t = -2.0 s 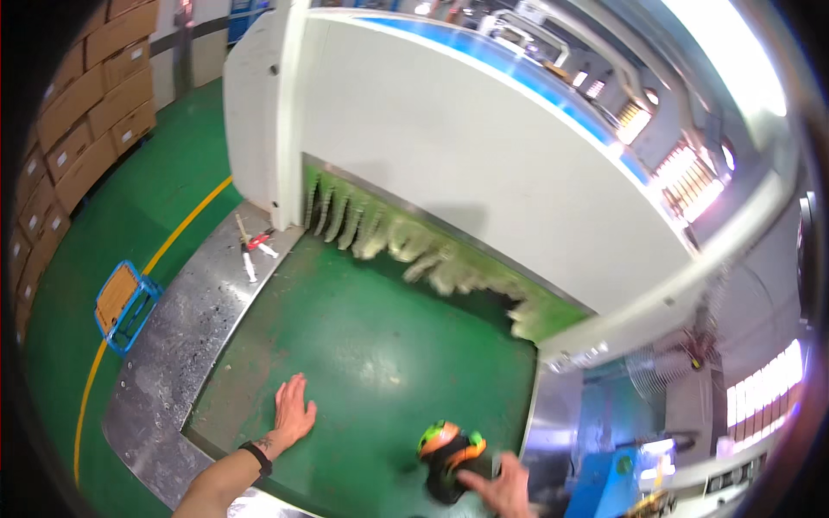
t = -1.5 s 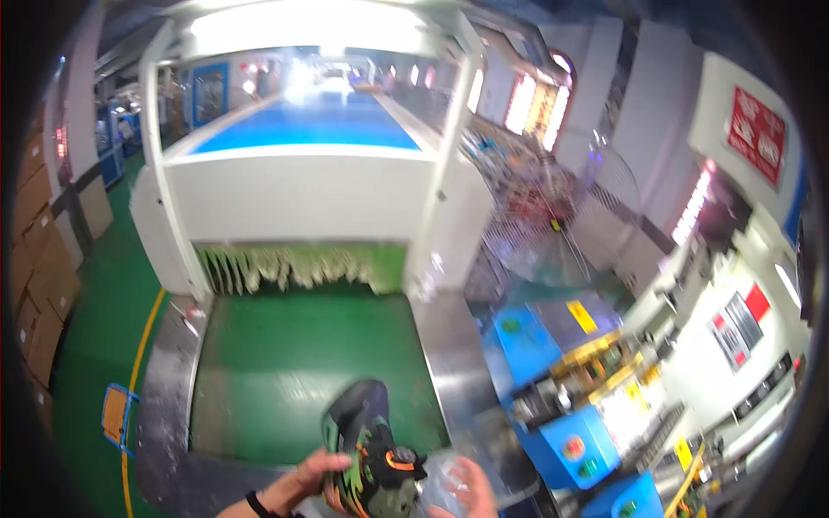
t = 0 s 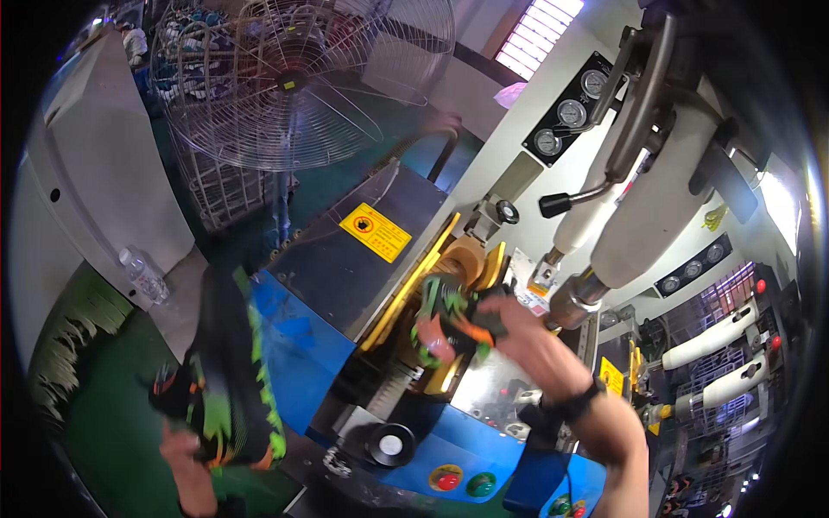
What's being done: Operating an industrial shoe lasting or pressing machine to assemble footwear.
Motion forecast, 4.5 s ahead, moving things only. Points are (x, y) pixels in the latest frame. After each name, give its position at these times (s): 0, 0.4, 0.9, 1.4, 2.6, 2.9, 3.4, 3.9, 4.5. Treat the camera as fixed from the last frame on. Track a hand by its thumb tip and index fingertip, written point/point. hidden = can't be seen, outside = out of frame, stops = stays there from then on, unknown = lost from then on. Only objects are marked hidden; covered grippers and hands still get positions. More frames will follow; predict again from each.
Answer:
black sneaker with green and orange trim: (451, 319) (445, 307) (439, 290) (435, 296) stops
black sneaker with green and orange trim: (223, 376) (274, 496) (338, 493) hidden outside outside outside outside hidden
left hand: (214, 460)/(210, 417) outside/(240, 503) outside/(326, 488) (334, 446)/(311, 424) outside outside outside outside unknown
right hand: (481, 301)/(472, 302) (451, 287)/(464, 284) (440, 288)/(465, 277) (318, 405)/(322, 369) outside outside outside unknown

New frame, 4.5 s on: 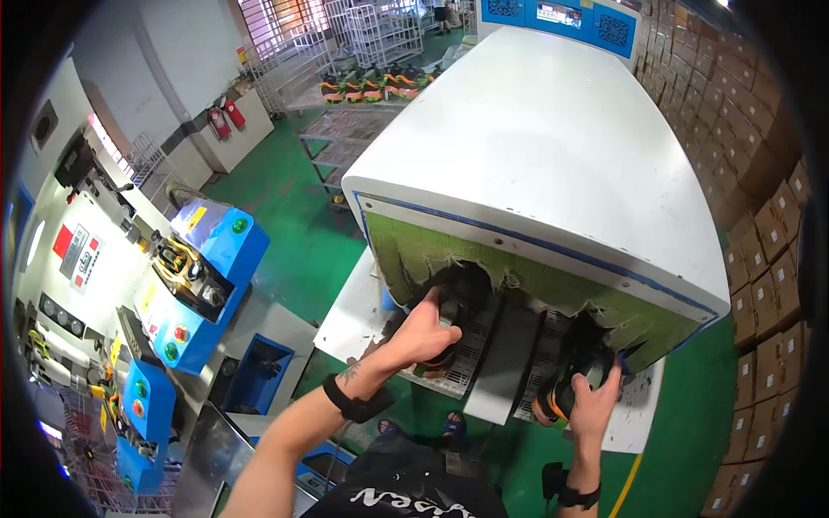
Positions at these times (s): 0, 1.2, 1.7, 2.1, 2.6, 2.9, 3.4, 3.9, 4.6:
black sneaker with green and orange trim: hidden hidden hidden outside outside (154, 418) (213, 228) (247, 227) (192, 255)
black sneaker with green and orange trim: (179, 263) (179, 263) (179, 263) (179, 263) (179, 263) (179, 263) (179, 263) (179, 255) (265, 452)
left hand: (455, 329)/(450, 290) outside outside outside outside (182, 439)/(182, 435) (189, 252)/(187, 263) (175, 251)/(175, 249) (269, 464)/(269, 468)
right hand: (579, 378)/(606, 348) outside outside outside (229, 510)/(229, 488) (196, 417)/(186, 404) (231, 252)/(235, 242) (267, 229)/(281, 219) (192, 256)/(192, 245)

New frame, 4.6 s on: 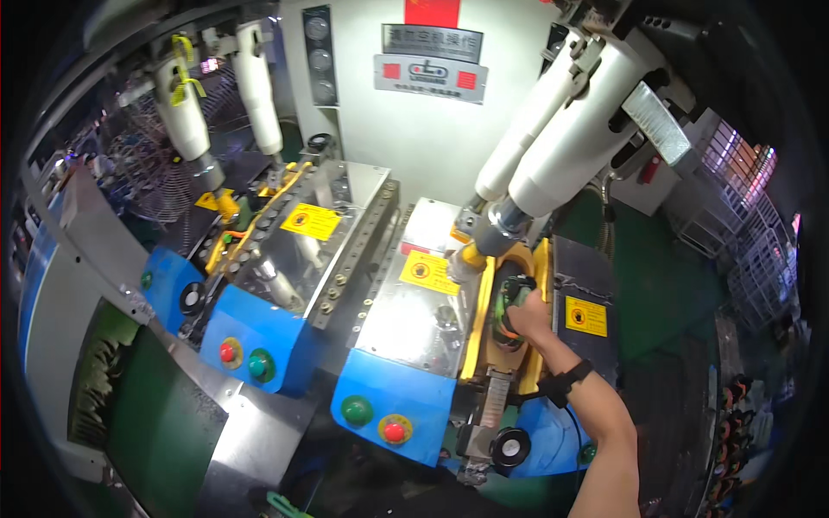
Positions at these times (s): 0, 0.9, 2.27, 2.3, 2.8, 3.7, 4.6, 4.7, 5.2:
black sneaker with green and orange trim: (233, 242) (233, 242) (233, 242) (233, 242) (233, 242) (233, 242) (257, 223) (209, 218) (169, 395)
black sneaker with green and orange trim: (513, 308) (495, 313) (495, 313) (495, 313) (495, 313) (495, 313) hidden hidden hidden
black sneaker with green and orange trim: (285, 506) (275, 468) hidden hidden hidden (217, 458) stops
black sneaker with green and orange trim: hidden hidden hidden hidden (144, 387) (208, 439) (268, 333) (255, 309) (289, 229)
left hand: outside (257, 485)/(256, 465) (169, 486)/(159, 482) (168, 486)/(158, 481) (170, 485)/(160, 480) (189, 460)/(192, 435) (248, 221)/(259, 205) (193, 235)/(203, 212) (164, 425)/(166, 419)
right hand: (512, 308)/(527, 294) (322, 393)/(325, 364) (127, 392)/(113, 380) (125, 380)/(108, 371) (142, 389)/(133, 375) (221, 485)/(232, 449) (247, 353)/(266, 337) (232, 324)/(250, 315) (280, 202)/(292, 201)

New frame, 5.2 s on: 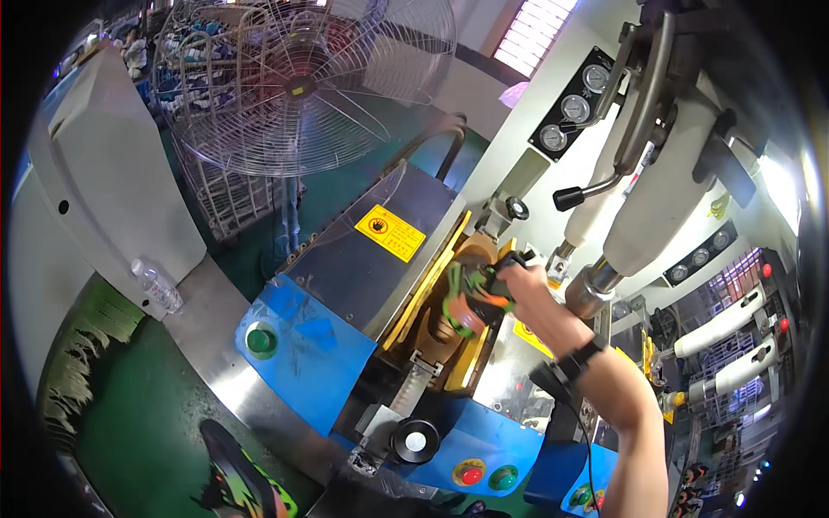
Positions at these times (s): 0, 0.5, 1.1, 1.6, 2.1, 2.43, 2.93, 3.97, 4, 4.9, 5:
black sneaker with green and orange trim: (244, 479) (355, 511) (366, 506) outside outside outside outside hidden hidden hidden hidden
black sneaker with green and orange trim: (477, 295) (462, 293) (467, 294) (464, 249) stops
left hand: (236, 516)/(227, 499) outside/(339, 511) outside/(350, 504) outside/(357, 511) outside outside outside unknown
right hand: (498, 271)/(505, 271) (465, 288)/(500, 266) (458, 281)/(491, 266) (477, 498)/(494, 462) outside outside outside unknown

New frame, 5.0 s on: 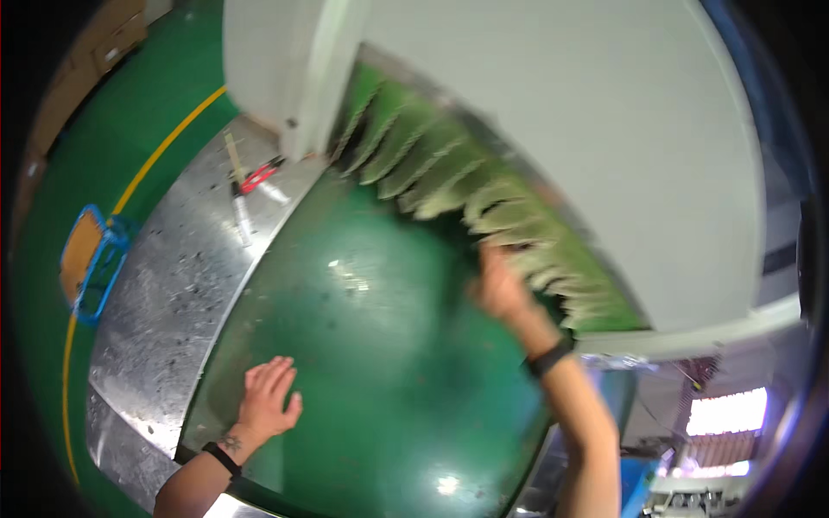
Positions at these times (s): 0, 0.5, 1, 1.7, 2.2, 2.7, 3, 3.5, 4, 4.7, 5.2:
left hand: (294, 398)/(291, 371) (283, 396)/(281, 374) (396, 504)/(388, 467) outside outside unknown
right hand: (471, 277)/(487, 243) (414, 204)/(417, 189) outside unknown

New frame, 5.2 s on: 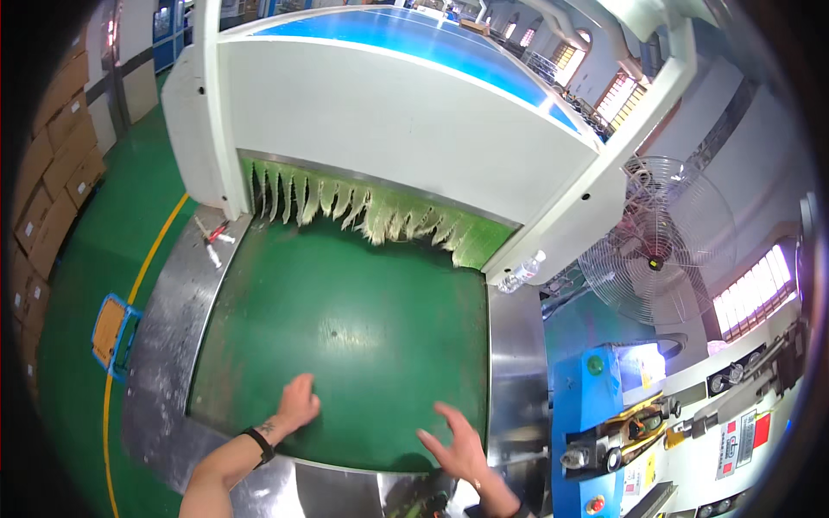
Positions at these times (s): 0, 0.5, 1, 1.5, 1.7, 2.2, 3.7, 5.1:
black sneaker with green and orange trim: (644, 425) (644, 425) (644, 425) (644, 425) (644, 425) (633, 421) (493, 442) (388, 472)
black sneaker with green and orange trim: hidden (452, 230) (406, 482) outside outside (621, 512) (626, 423) (630, 433)
left hand: (315, 400)/(310, 382) (292, 359)/(286, 339) (342, 392)/(331, 393) outside outside (627, 423)/(630, 406) (455, 452)/(456, 436) (369, 497)/(366, 461)
right hand: (420, 433)/(435, 409) (426, 212)/(432, 198) (419, 495)/(435, 468) outside outside outside (632, 420)/(639, 426) outside/(451, 513)

